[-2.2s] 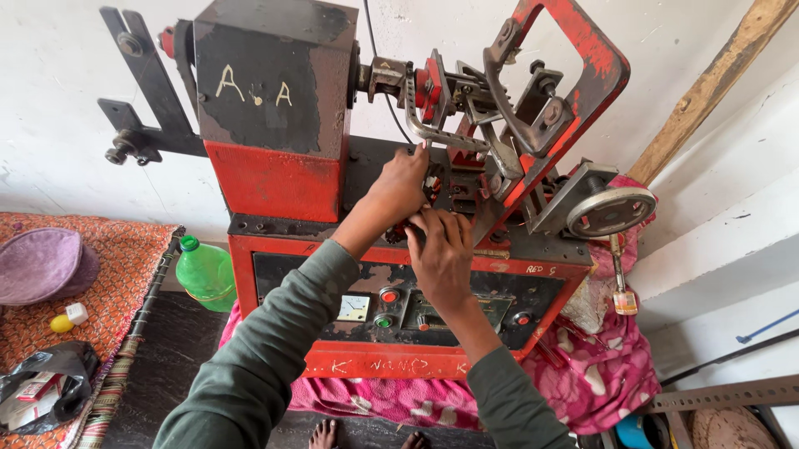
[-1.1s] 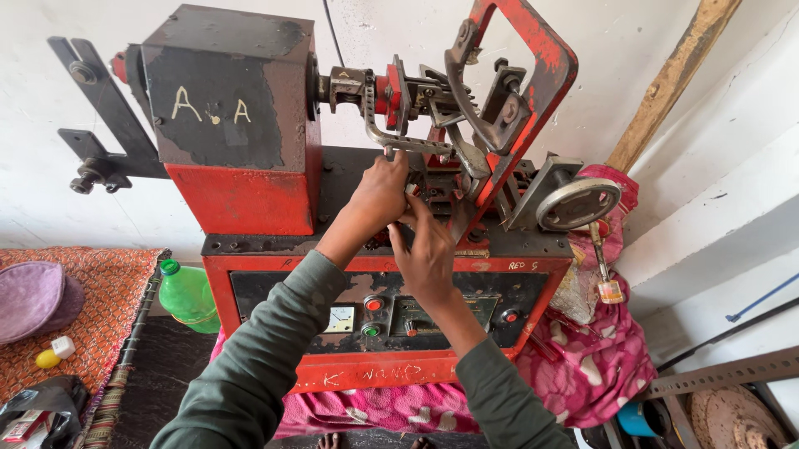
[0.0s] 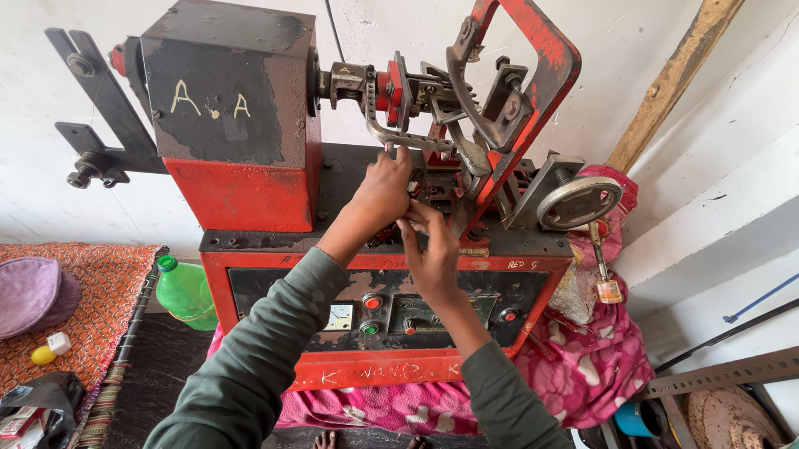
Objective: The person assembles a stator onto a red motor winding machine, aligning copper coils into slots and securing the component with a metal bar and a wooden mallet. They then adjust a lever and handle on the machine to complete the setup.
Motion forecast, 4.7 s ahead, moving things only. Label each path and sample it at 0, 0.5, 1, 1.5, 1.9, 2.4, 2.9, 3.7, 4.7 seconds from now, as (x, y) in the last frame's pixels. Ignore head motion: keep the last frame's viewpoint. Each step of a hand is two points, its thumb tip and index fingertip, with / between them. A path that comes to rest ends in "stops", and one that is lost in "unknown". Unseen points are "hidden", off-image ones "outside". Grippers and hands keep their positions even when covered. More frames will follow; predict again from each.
round stator with copper coils and shaft: (407, 206) (407, 206) (408, 207) (409, 204) (409, 205) (407, 204) (405, 204) (415, 201) (767, 92)
left hand: (402, 193)/(397, 144) (397, 188)/(397, 145) (397, 190)/(399, 150) (407, 199)/(402, 152) (405, 200)/(405, 147) (401, 203)/(406, 148) (404, 204)/(405, 144) (432, 218)/(420, 175) (470, 198)/(458, 188)
right hand: (401, 221)/(412, 206) (399, 241)/(401, 241) (391, 251)/(399, 256) (399, 221)/(417, 205) (397, 219)/(406, 214) (395, 222)/(407, 216) (404, 226)/(408, 216) (405, 241)/(413, 249) outside

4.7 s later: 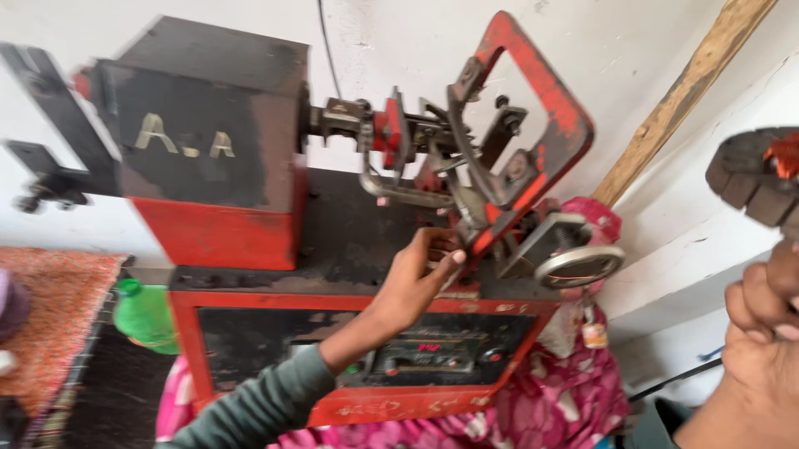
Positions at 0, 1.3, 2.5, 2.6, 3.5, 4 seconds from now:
round stator with copper coils and shaft: (764, 175) (582, 121) (523, 161) (523, 156) (516, 149) (513, 140)
left hand: (463, 251)/(450, 237) (526, 300)/(528, 310) (482, 143)/(494, 144) (485, 142)/(497, 144) (475, 141)/(496, 140) (464, 153)/(480, 149)
right hand: outside (564, 148)/(558, 163) (518, 197)/(504, 201) (519, 192)/(504, 194) (521, 191)/(510, 190) (523, 174)/(509, 172)

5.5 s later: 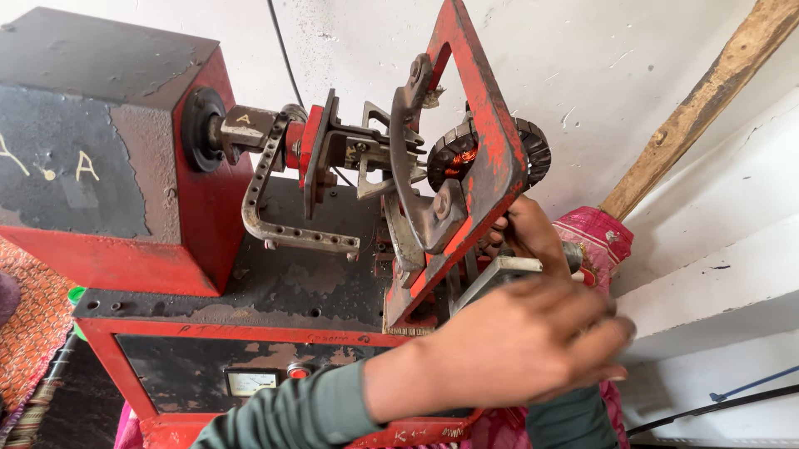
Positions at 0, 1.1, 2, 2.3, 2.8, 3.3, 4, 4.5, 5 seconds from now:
metal handwheel: (549, 343) (534, 335) (531, 323) (540, 322) (534, 336) (525, 318) (519, 318) (525, 318) (525, 305)
left hand: (579, 354)/(584, 327) (620, 396)/(643, 331) (573, 390)/(561, 329) (653, 370)/(623, 365) (597, 373)/(586, 306) (548, 385)/(525, 318) (555, 385)/(535, 321) (562, 414)/(548, 359) (608, 320)/(601, 299)
right hand: (492, 195)/(504, 219) (493, 188)/(509, 214) (490, 187)/(503, 211) (494, 185)/(505, 203) (491, 188)/(504, 202) (493, 185)/(504, 201) (489, 182)/(499, 197) (491, 180)/(500, 196) (505, 188)/(507, 207)

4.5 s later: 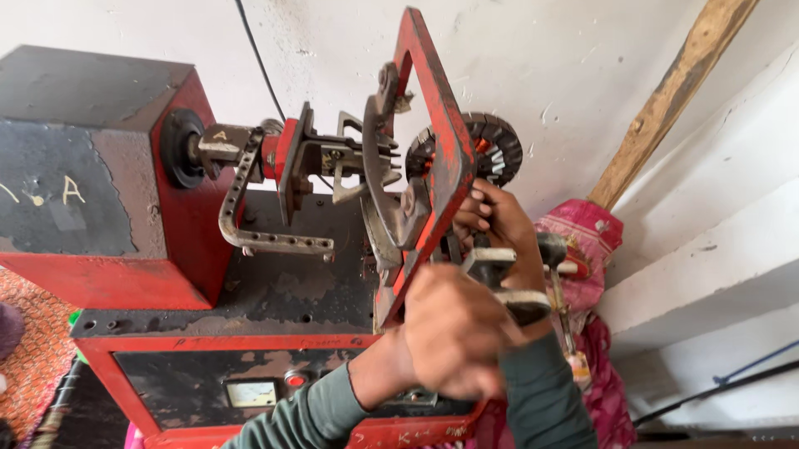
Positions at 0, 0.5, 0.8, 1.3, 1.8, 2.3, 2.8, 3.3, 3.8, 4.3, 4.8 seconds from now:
metal handwheel: (507, 307) (509, 304) (507, 313) (498, 311) (511, 312) (531, 265) (516, 304) (502, 307) (495, 304) stops
left hand: (531, 389)/(518, 339) (569, 298)/(563, 279) (551, 339)/(533, 293) (488, 308)/(479, 273) (543, 315)/(536, 271) (579, 295)/(568, 250) (561, 352)/(555, 291) (501, 331)/(493, 293) (373, 245)/(378, 242) (399, 187)/(406, 177) (378, 177)/(403, 175)
right hand: (472, 178)/(481, 193) (484, 185)/(487, 203) (470, 174)/(480, 191) (470, 171)/(477, 182) (472, 174)/(482, 199) (476, 182)/(485, 208) (466, 168)/(479, 192) (464, 166)/(473, 185) (482, 161)/(475, 176) (461, 178)/(461, 200) (470, 172)/(464, 187)

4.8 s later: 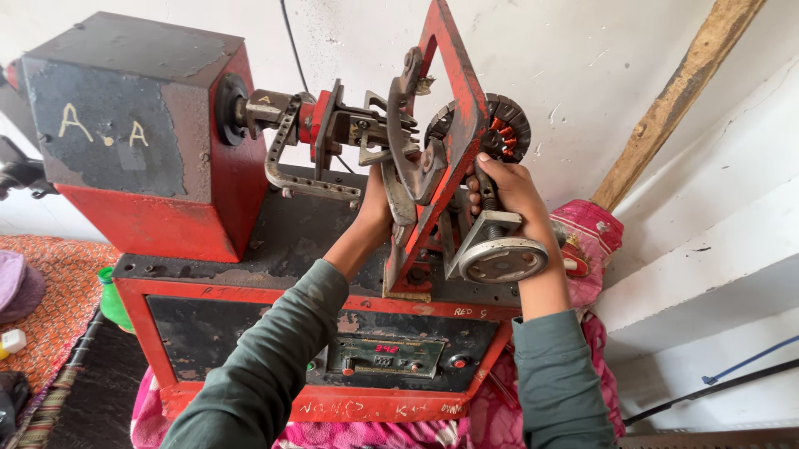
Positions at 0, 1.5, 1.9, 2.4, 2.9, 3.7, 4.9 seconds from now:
round stator with copper coils and shaft: (481, 132) (467, 123) stops
left hand: (395, 159)/(417, 160) (117, 144)/(102, 126) (32, 81)/outside (32, 94)/(9, 55) (18, 92)/outside (51, 108)/(39, 118) (7, 55)/(10, 66)
right hand: (481, 156)/(475, 171) (494, 156)/(510, 140) (227, 152)/(209, 107) (97, 102)/(93, 47) (86, 117)/(91, 63) (55, 101)/(46, 65) (23, 49)/(43, 59)

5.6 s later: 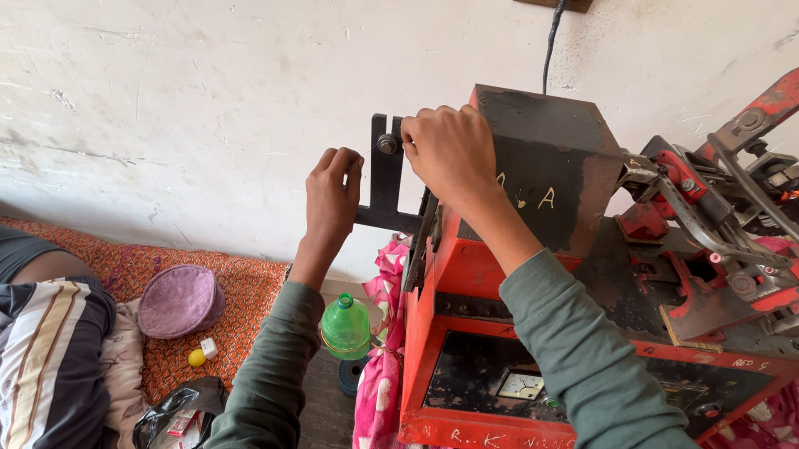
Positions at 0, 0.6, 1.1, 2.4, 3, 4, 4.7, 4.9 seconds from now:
thin copper wire: (370, 150) (365, 155) (360, 160) (352, 153) hidden hidden (718, 287) (722, 300)
left hand: (358, 158)/(356, 164) (348, 173)/(346, 178) (340, 181)/(338, 182) (322, 178)/(318, 172) (356, 146)/(352, 128) (711, 310)/(711, 296) (710, 286)/(704, 271) (728, 307)/(730, 282)
right hand: (406, 140)/(412, 144) (411, 138)/(416, 143) (414, 133)/(416, 139) (411, 137)/(415, 144) (399, 152)/(412, 139) (743, 279)/(729, 254) (767, 288)/(752, 282) (747, 307)/(739, 299)

